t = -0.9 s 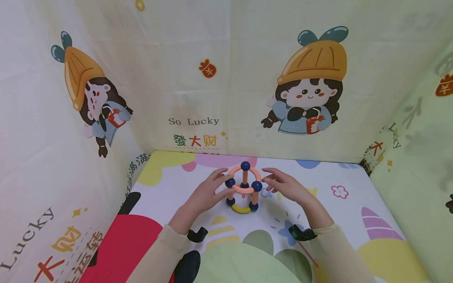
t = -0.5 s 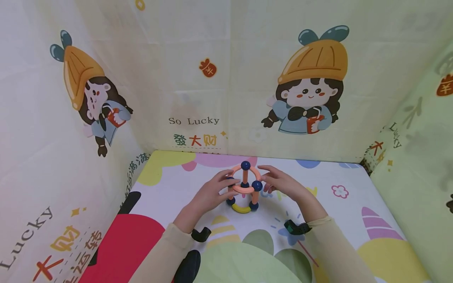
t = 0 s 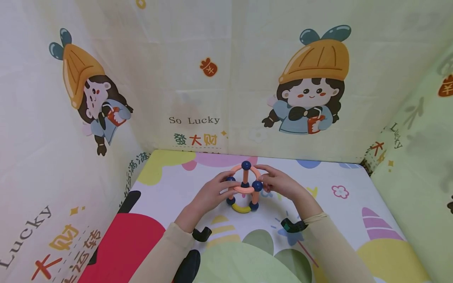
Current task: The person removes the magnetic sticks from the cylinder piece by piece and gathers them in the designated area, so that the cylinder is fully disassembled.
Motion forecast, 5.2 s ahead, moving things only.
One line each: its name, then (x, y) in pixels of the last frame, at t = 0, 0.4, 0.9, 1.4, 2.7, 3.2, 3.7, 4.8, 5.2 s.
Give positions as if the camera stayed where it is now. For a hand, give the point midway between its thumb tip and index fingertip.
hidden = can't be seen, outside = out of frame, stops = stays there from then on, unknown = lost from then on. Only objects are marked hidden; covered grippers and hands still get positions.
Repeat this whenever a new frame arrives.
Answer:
curved pink magnetic stick: (256, 173) (256, 173) (256, 173) (256, 173) (256, 173) (256, 173) (257, 172) (259, 180) (259, 184)
left hand: (240, 191) (240, 190) (240, 189) (240, 190) (230, 186) (232, 199) (233, 202) (230, 198) (229, 198)
right hand: (256, 174) (257, 173) (256, 173) (256, 174) (258, 176) (255, 169) (246, 163) (247, 167) (250, 171)

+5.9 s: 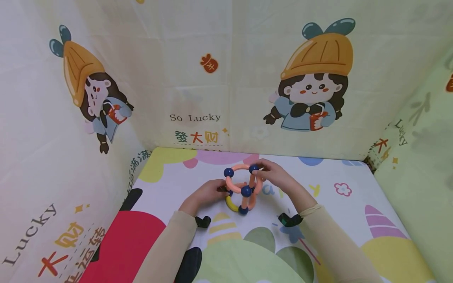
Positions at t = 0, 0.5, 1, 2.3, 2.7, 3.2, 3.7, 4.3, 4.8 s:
curved pink magnetic stick: (258, 184) (257, 183) (257, 183) (257, 184) (257, 183) (259, 184) (262, 182) (269, 182) (282, 183)
left hand: (230, 192) (229, 190) (223, 177) (237, 184) stops
right hand: (252, 170) (252, 170) (251, 170) (254, 170) (255, 170) (254, 169) (259, 169) (273, 183) (285, 183)

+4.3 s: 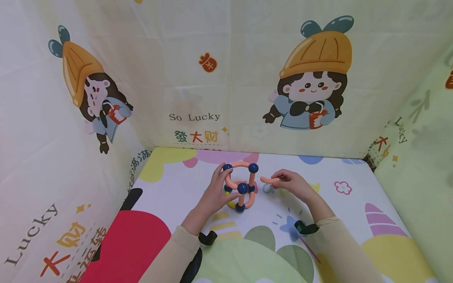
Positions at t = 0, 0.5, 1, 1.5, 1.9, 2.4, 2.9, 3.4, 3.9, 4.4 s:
curved pink magnetic stick: (269, 181) (282, 182) stops
right hand: (272, 182) (285, 182) (288, 184) (288, 185) (286, 183) (271, 172) (254, 165) (249, 168) stops

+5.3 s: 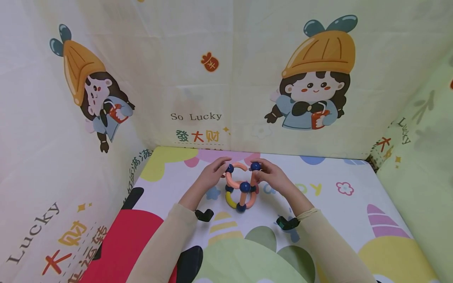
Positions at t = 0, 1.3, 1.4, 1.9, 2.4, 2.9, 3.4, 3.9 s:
dark blue magnetic ball: (256, 166) (256, 165) (256, 165) (267, 164) (283, 170) (285, 178) stops
left hand: (230, 161) (229, 186) (229, 186) unknown
right hand: (252, 167) (253, 166) (253, 166) (264, 163) (281, 171) (284, 178) stops

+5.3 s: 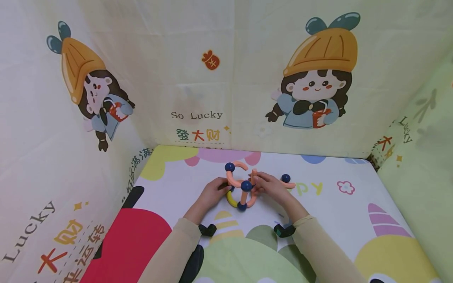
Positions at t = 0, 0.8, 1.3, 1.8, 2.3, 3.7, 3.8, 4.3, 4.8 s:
straight pink magnetic stick: (254, 177) (256, 176) (267, 176) (277, 182) (285, 185) (288, 190) (289, 190) (288, 190) (283, 190)
right hand: (252, 177) (254, 177) (266, 178) (277, 182) (287, 187) (292, 191) (292, 191) (291, 191) (290, 187)

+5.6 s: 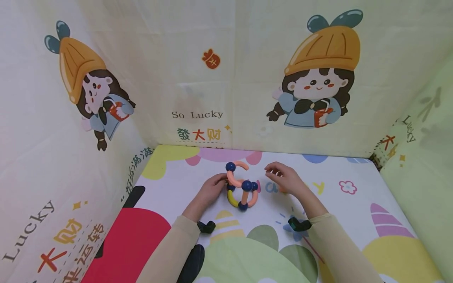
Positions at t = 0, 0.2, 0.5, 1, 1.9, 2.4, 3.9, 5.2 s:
curved pink magnetic stick: (242, 164) (242, 164) (242, 164) (242, 164) (240, 162) (246, 162) (300, 175) (302, 180)
left hand: (227, 178) (225, 170) (228, 163) (232, 164) (232, 165) (232, 165) (231, 164) (232, 178)
right hand: (266, 173) (262, 171) (253, 166) (241, 161) (233, 164) (240, 163) (298, 175) (299, 180)

